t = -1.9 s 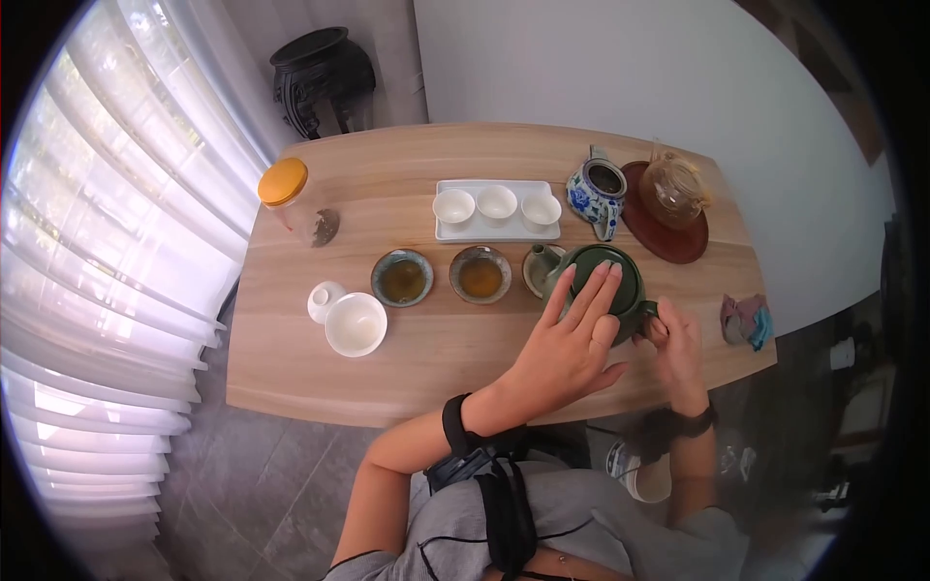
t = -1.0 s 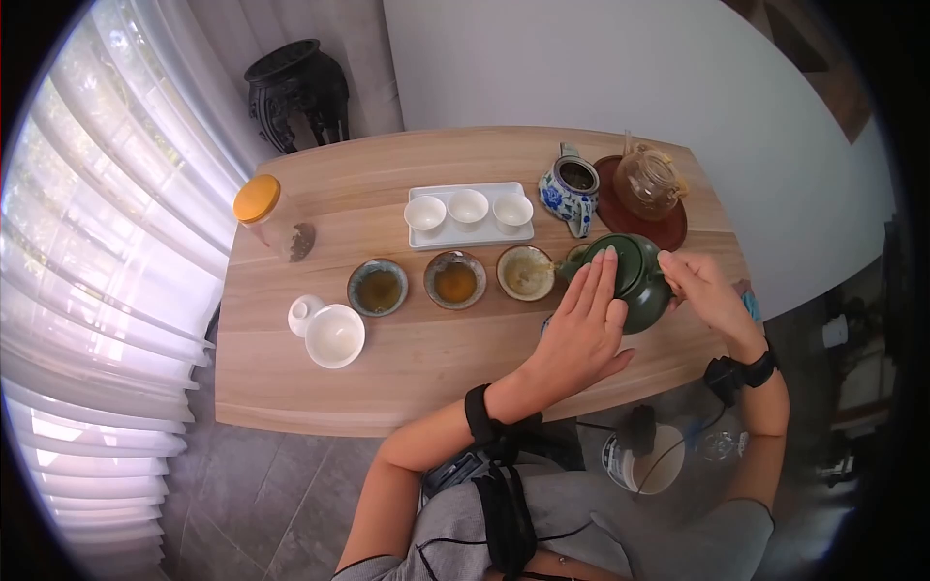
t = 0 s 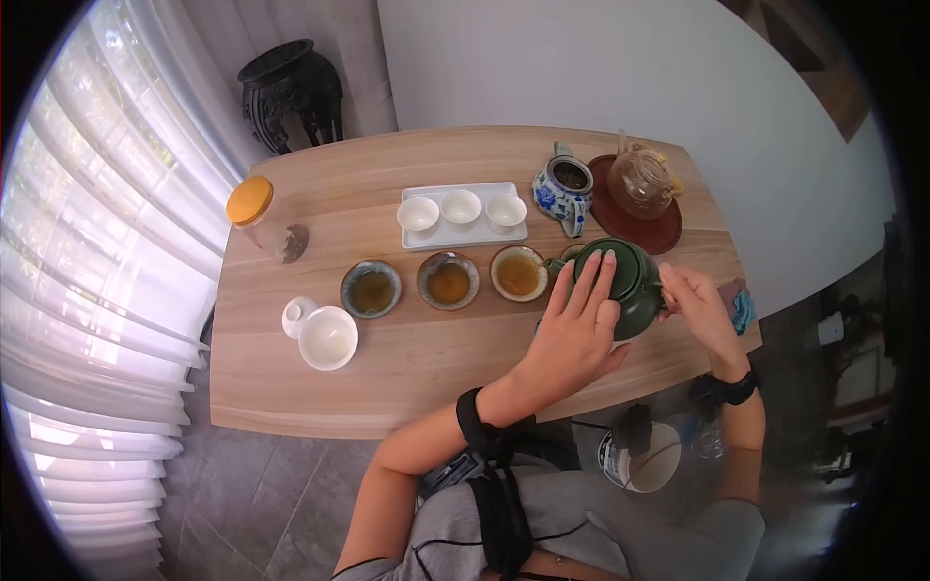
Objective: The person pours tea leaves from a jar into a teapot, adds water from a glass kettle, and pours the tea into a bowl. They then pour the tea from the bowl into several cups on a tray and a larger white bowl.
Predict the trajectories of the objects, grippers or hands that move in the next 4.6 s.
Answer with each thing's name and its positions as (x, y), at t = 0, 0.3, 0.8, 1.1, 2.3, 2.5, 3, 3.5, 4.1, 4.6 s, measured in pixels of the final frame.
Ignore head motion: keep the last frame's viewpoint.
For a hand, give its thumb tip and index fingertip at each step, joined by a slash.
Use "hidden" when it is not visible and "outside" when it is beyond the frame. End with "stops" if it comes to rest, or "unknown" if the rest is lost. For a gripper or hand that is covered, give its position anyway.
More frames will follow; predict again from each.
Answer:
dark green teapot: (615, 288) (614, 284) (673, 294) (679, 292) (698, 251) (689, 254) (665, 287) (681, 294) (673, 285) (673, 285)
left hand: (623, 345)/(608, 319) (637, 342)/(627, 314) (667, 349)/(662, 312) (668, 345)/(662, 309) (688, 333)/(674, 303) (681, 338)/(665, 309) (664, 348)/(654, 316) (583, 354)/(581, 321) (523, 321)/(516, 316) (517, 318)/(509, 325)
right hand: (665, 265)/(672, 303) (676, 287)/(680, 324) (711, 282)/(715, 317) (706, 267)/(712, 301) (715, 234)/(737, 260) (706, 242)/(725, 268) (698, 278)/(697, 306) (702, 318)/(694, 344) (690, 312)/(677, 328) (557, 347)/(570, 326)

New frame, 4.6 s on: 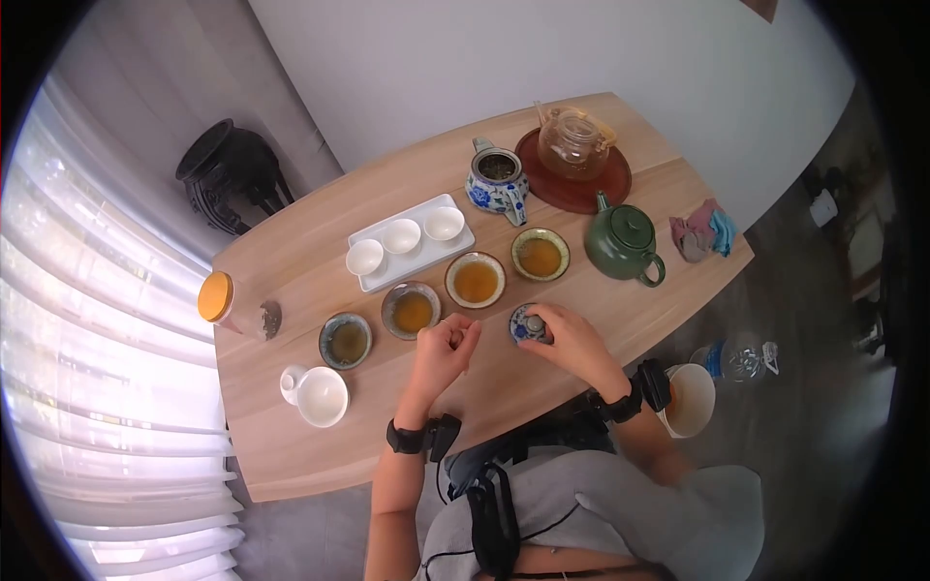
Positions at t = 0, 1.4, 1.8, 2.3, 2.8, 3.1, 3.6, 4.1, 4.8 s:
blue and white floral teapot: (497, 183) (497, 183) (497, 183) (495, 182) (495, 179) (500, 161) (531, 286) (523, 347) (517, 340)
blue and white floral teapot lid: (530, 325) (489, 162) (493, 164) (493, 164) (495, 160) (499, 142) (525, 267) (504, 344) (487, 346)
white gaiwan bowl: (323, 397) (323, 397) (323, 391) (391, 397) (448, 374) stops
left hand: (478, 326)/(475, 334) (345, 370)/(306, 349) (355, 403)/(307, 367) (415, 412)/(367, 366) (472, 397)/(437, 345) (466, 403)/(429, 351) (481, 398)/(449, 356) (510, 422)/(487, 407) (503, 427)/(474, 421)
right hand: (529, 339)/(536, 315) (482, 159)/(498, 146) (504, 169)/(526, 174) (503, 188)/(509, 204) (511, 177)/(516, 189) (530, 161)/(538, 179) (574, 264)/(594, 286) (551, 329)/(574, 343) (522, 330)/(556, 331)

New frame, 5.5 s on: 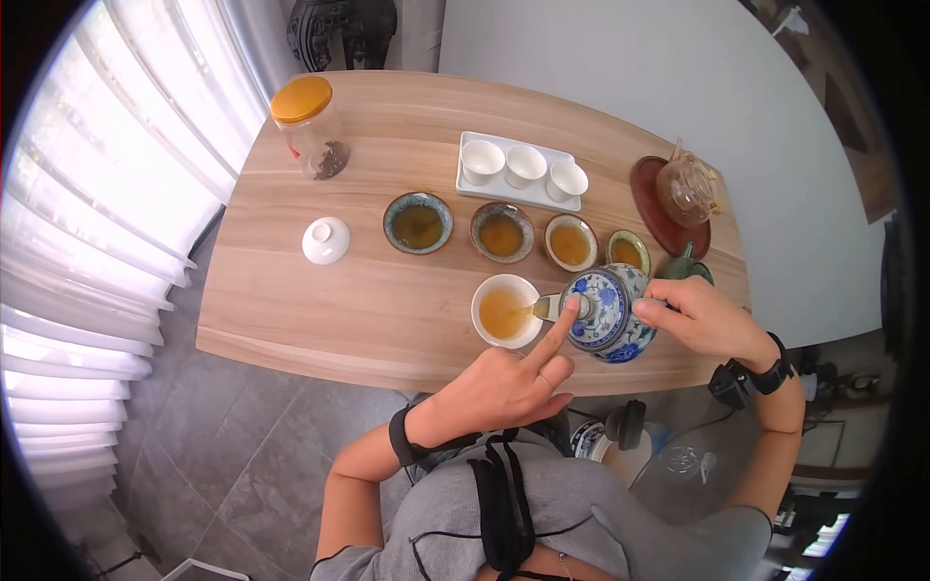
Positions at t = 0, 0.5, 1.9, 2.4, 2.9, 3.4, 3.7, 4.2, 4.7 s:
blue and white floral teapot: (609, 312) (613, 307) (603, 291) (595, 299) (608, 302) (626, 337) (682, 252) (642, 158) (620, 164)
blue and white floral teapot lid: (593, 306) (591, 304) (565, 304) (571, 304) (584, 308) (645, 331) (710, 245) (658, 146) (632, 151)
left hand: (557, 396)/(545, 375) (557, 395)/(543, 375) (533, 405)/(517, 389) (532, 402)/(516, 385) (536, 402)/(525, 385) (611, 400)/(615, 384) (532, 286)/(516, 259) (331, 250)/(322, 220) (327, 245)/(314, 225)
right hand: (640, 308)/(658, 317) (639, 306)/(661, 311) (614, 305)/(656, 300) (617, 308)/(635, 291) (629, 312)/(647, 307) (665, 354)/(657, 373) (724, 288)/(714, 307) (661, 173)/(652, 182) (637, 176)/(623, 182)

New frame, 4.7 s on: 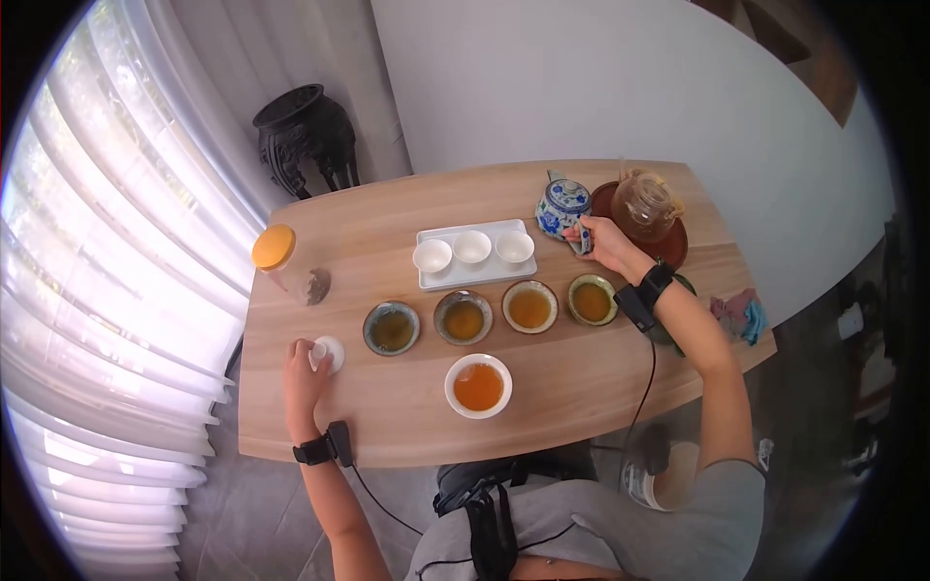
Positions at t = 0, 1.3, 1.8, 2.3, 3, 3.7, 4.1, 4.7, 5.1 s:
white gaiwan lid: (325, 356) (485, 378) stops
left hand: (326, 358)/(312, 345) (485, 390)/(476, 372) (483, 398)/(476, 378) (478, 395)/(489, 374) (486, 382)/(473, 370) (492, 388)/(478, 373) (485, 397)/(494, 379) (486, 390)/(482, 375) (487, 393)/(472, 381)
right hand: (581, 216)/(570, 228) (565, 312)/(560, 290) stops

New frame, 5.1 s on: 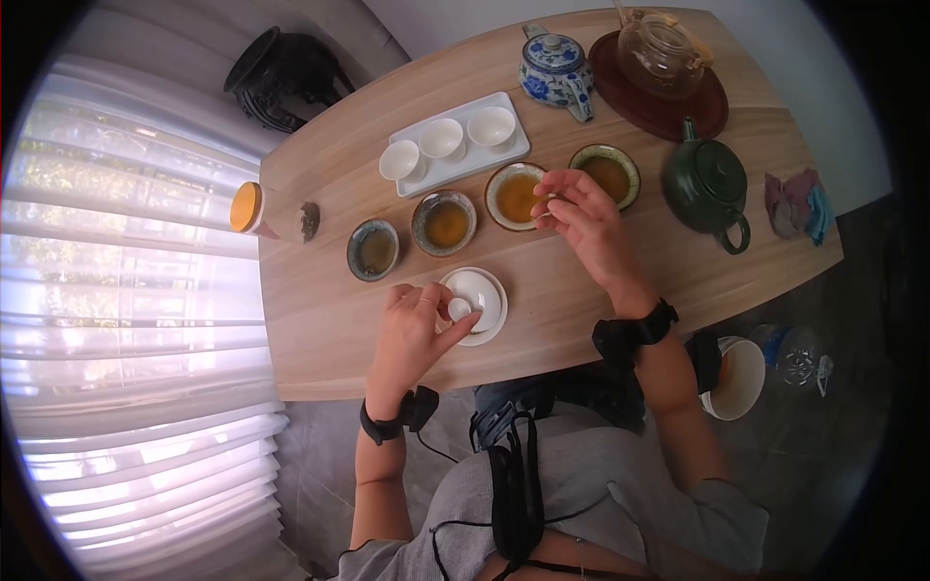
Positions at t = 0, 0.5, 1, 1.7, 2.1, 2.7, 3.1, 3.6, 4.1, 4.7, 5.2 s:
white gaiwan bowl: (472, 306) (472, 306) (472, 306) (472, 306) (472, 306) (472, 313) (477, 310) (431, 250) (393, 150) (393, 150) (399, 145)
white gaiwan lid: (471, 302) (472, 301) (481, 317) (463, 313) (460, 313) (457, 303) (465, 297) (399, 233) (358, 131) (355, 134) (361, 127)
left hand: (468, 316)/(447, 305) (459, 326)/(468, 307) (463, 327)/(474, 303) (465, 323)/(445, 296) (321, 244)/(312, 237) (307, 241)/(311, 241) (309, 241)/(312, 241) (304, 244)/(305, 244) (301, 245)/(302, 246) stops

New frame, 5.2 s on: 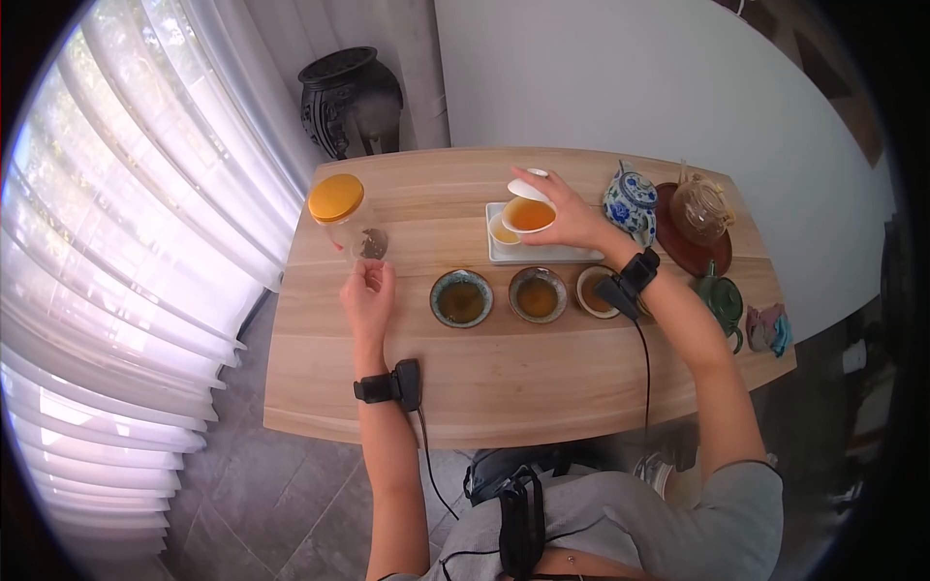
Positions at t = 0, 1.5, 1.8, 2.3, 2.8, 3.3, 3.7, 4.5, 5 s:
white gaiwan bowl: (529, 215) (569, 204) (579, 214) (577, 211) (584, 194) (571, 211) (604, 204) (616, 216) (622, 201)
white gaiwan lid: (530, 186) (578, 176) (583, 185) (576, 181) (580, 162) (573, 178) (617, 175) (611, 186) (611, 170)
right hand: (528, 241)/(514, 169) (560, 224)/(569, 152) (577, 238)/(569, 167) (581, 234)/(559, 165) (590, 218)/(558, 150) (574, 231)/(557, 161) (600, 224)/(608, 153) (622, 236)/(594, 175) (638, 214)/(589, 164)

